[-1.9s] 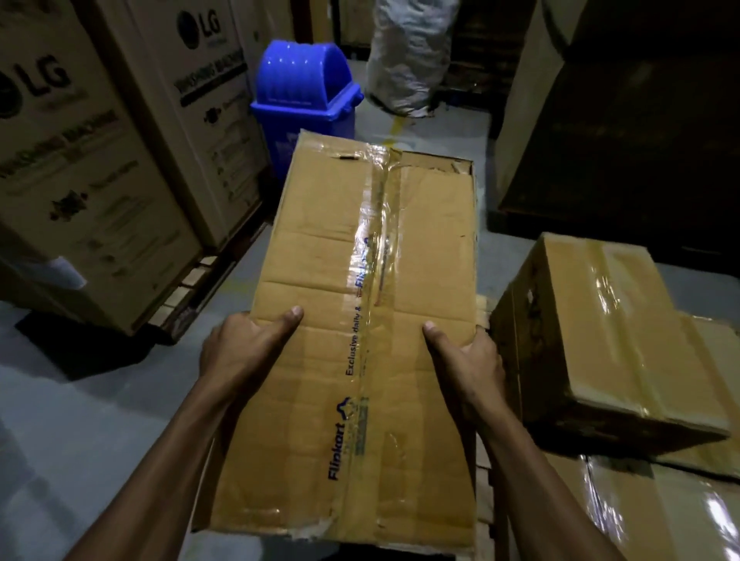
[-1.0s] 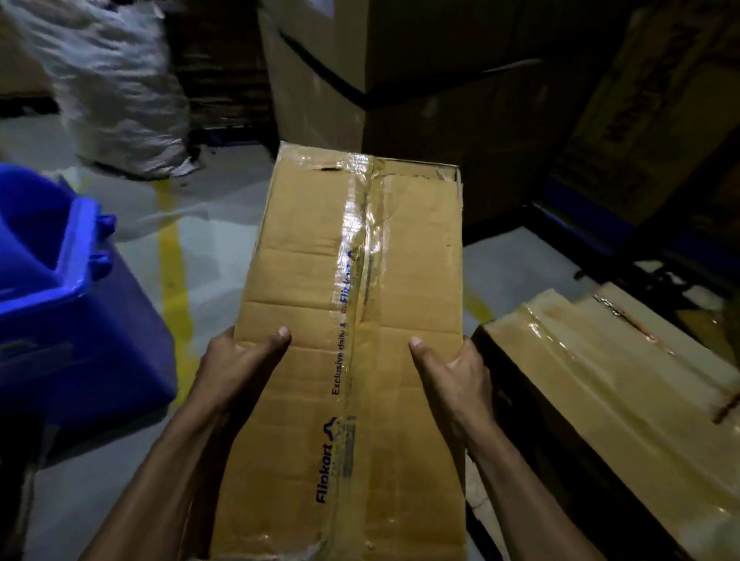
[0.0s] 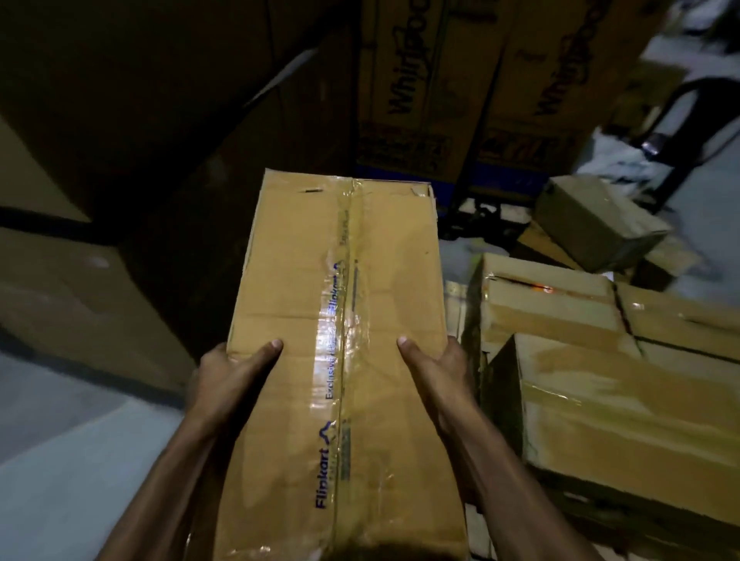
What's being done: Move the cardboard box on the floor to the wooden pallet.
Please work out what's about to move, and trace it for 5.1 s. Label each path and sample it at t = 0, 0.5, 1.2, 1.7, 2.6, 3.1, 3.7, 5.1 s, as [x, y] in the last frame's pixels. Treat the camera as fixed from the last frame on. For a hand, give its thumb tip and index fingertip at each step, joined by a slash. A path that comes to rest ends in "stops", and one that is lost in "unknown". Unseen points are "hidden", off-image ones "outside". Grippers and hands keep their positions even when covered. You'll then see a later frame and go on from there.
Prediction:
brown cardboard box with Flipkart tape: [341, 359] [391, 266] [489, 222] [527, 244] [562, 303] [577, 337] [586, 342] [587, 332]
left hand: [281, 339]/[264, 350] [348, 212]/[332, 224] [472, 158]/[458, 171] [525, 166]/[515, 179] [583, 228]/[565, 245] [591, 274]/[579, 277] [579, 281]/[569, 280] [506, 265]/[539, 260]
right hand: [400, 333]/[423, 335] [433, 248]/[457, 266] [529, 190]/[539, 217] [556, 206]/[560, 227] [602, 266]/[598, 312] [607, 324]/[624, 365] [576, 321]/[604, 346] [505, 328]/[541, 334]

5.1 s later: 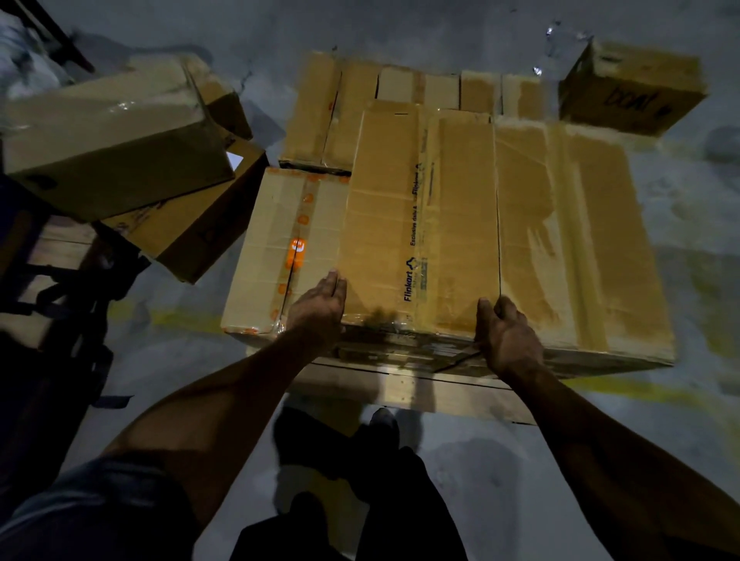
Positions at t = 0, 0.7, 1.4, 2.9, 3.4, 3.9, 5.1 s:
pale beige cardboard box: [118, 139] [118, 139] [118, 139] [129, 132] [140, 152] [134, 129] [133, 155]
left hand: [344, 326]/[340, 272] [226, 373]/[213, 346] outside unknown
right hand: [478, 349]/[484, 302] [333, 386]/[352, 347] [123, 313]/[170, 291] [120, 130]/[149, 160] [116, 139]/[136, 163] [117, 107]/[144, 134] [90, 75]/[164, 130]

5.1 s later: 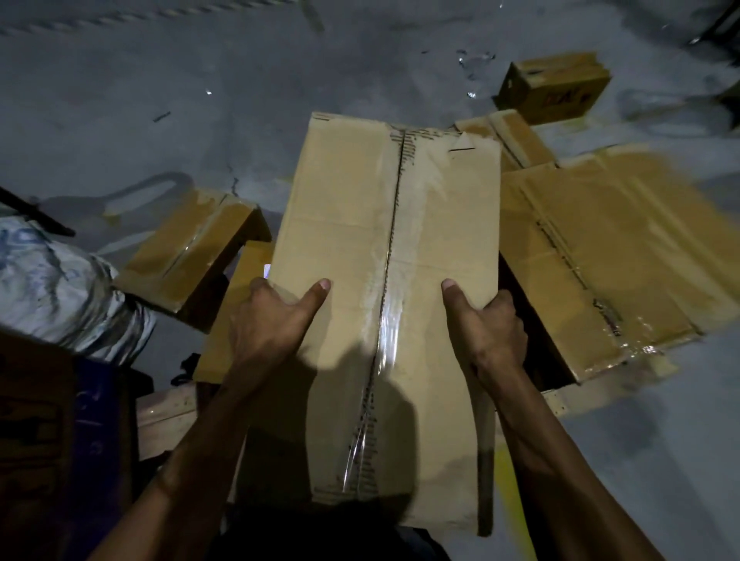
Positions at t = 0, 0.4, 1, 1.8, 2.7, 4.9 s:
pale beige cardboard box: [387, 318] [392, 326] [431, 344] [475, 323] [450, 296] [458, 304]
left hand: [323, 277]/[276, 283] [333, 279]/[292, 290] [377, 312]/[334, 327] [433, 312]/[403, 338] [416, 304]/[398, 313] [454, 399]/[414, 377]
right hand: [452, 279]/[483, 294] [458, 287]/[491, 297] [482, 291]/[503, 295] [504, 279]/[519, 287] [487, 301]/[492, 272] [548, 400]/[540, 366]

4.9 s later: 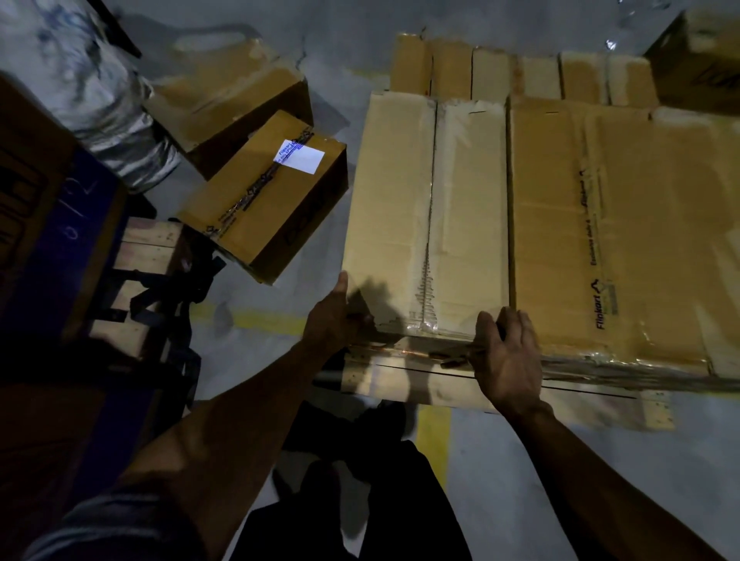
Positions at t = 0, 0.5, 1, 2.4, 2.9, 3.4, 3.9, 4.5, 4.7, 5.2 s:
pale beige cardboard box: [430, 220] [429, 217] [427, 215] [423, 251] stops

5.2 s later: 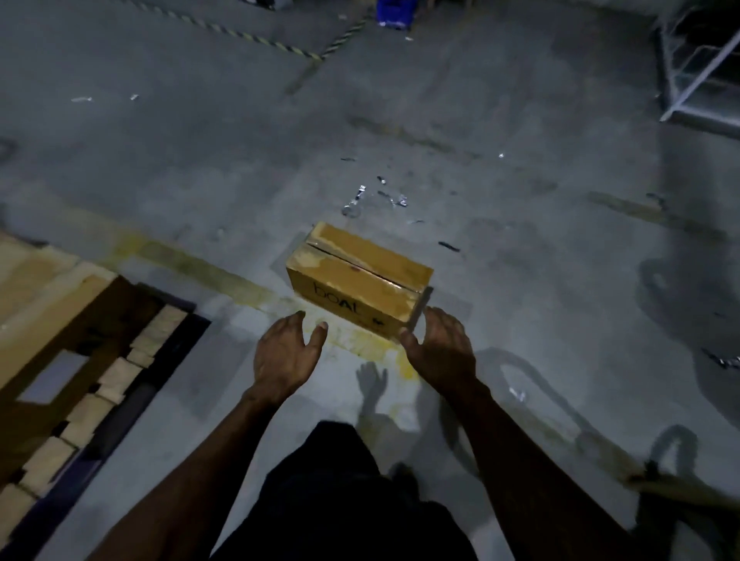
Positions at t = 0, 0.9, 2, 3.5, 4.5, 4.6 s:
brown boAt cardboard box with torn top: [360, 281] [360, 281] [352, 280] [336, 123] [161, 75] [145, 74]
left hand: [320, 322]/[298, 314] [316, 202]/[301, 221] [344, 284]/[354, 289] [334, 78]/[338, 125] [117, 24]/[138, 62] [99, 24]/[121, 61]
right hand: [401, 336]/[421, 334] [364, 172]/[368, 164] [369, 256]/[372, 253] [355, 59]/[356, 77] [151, 5]/[171, 28] [132, 5]/[151, 27]

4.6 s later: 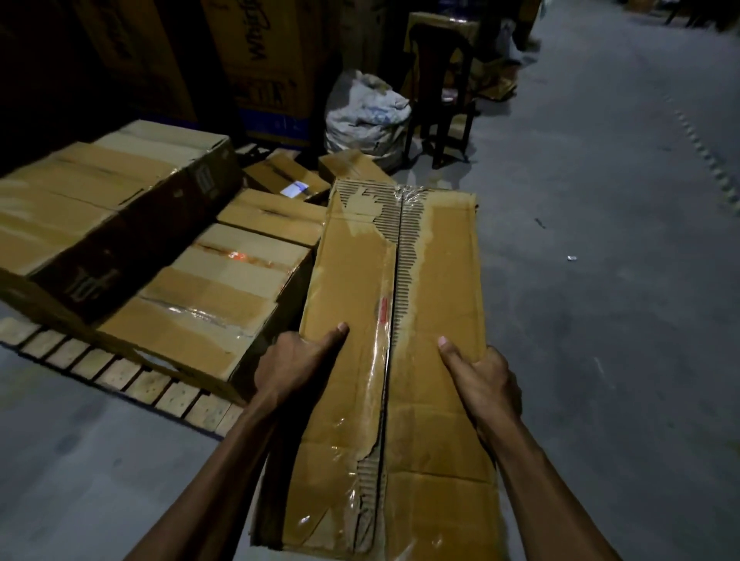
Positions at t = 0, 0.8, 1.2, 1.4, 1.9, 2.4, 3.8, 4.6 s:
brown boAt cardboard box with torn top: [387, 364] [395, 169] [363, 130] [352, 126] [334, 119] [317, 144] [278, 166] [288, 150]
left hand: [346, 323]/[318, 362] [365, 151]/[354, 187] [337, 112]/[331, 151] [326, 110]/[321, 146] [310, 111]/[313, 139] [294, 133]/[296, 166] [266, 168]/[257, 188] [324, 187]/[294, 188]
right hand: [441, 334]/[467, 349] [414, 146]/[426, 161] [377, 111]/[388, 124] [361, 104]/[369, 119] [335, 93]/[341, 111] [316, 124]/[324, 134] [282, 152]/[288, 154] [331, 168]/[319, 159]

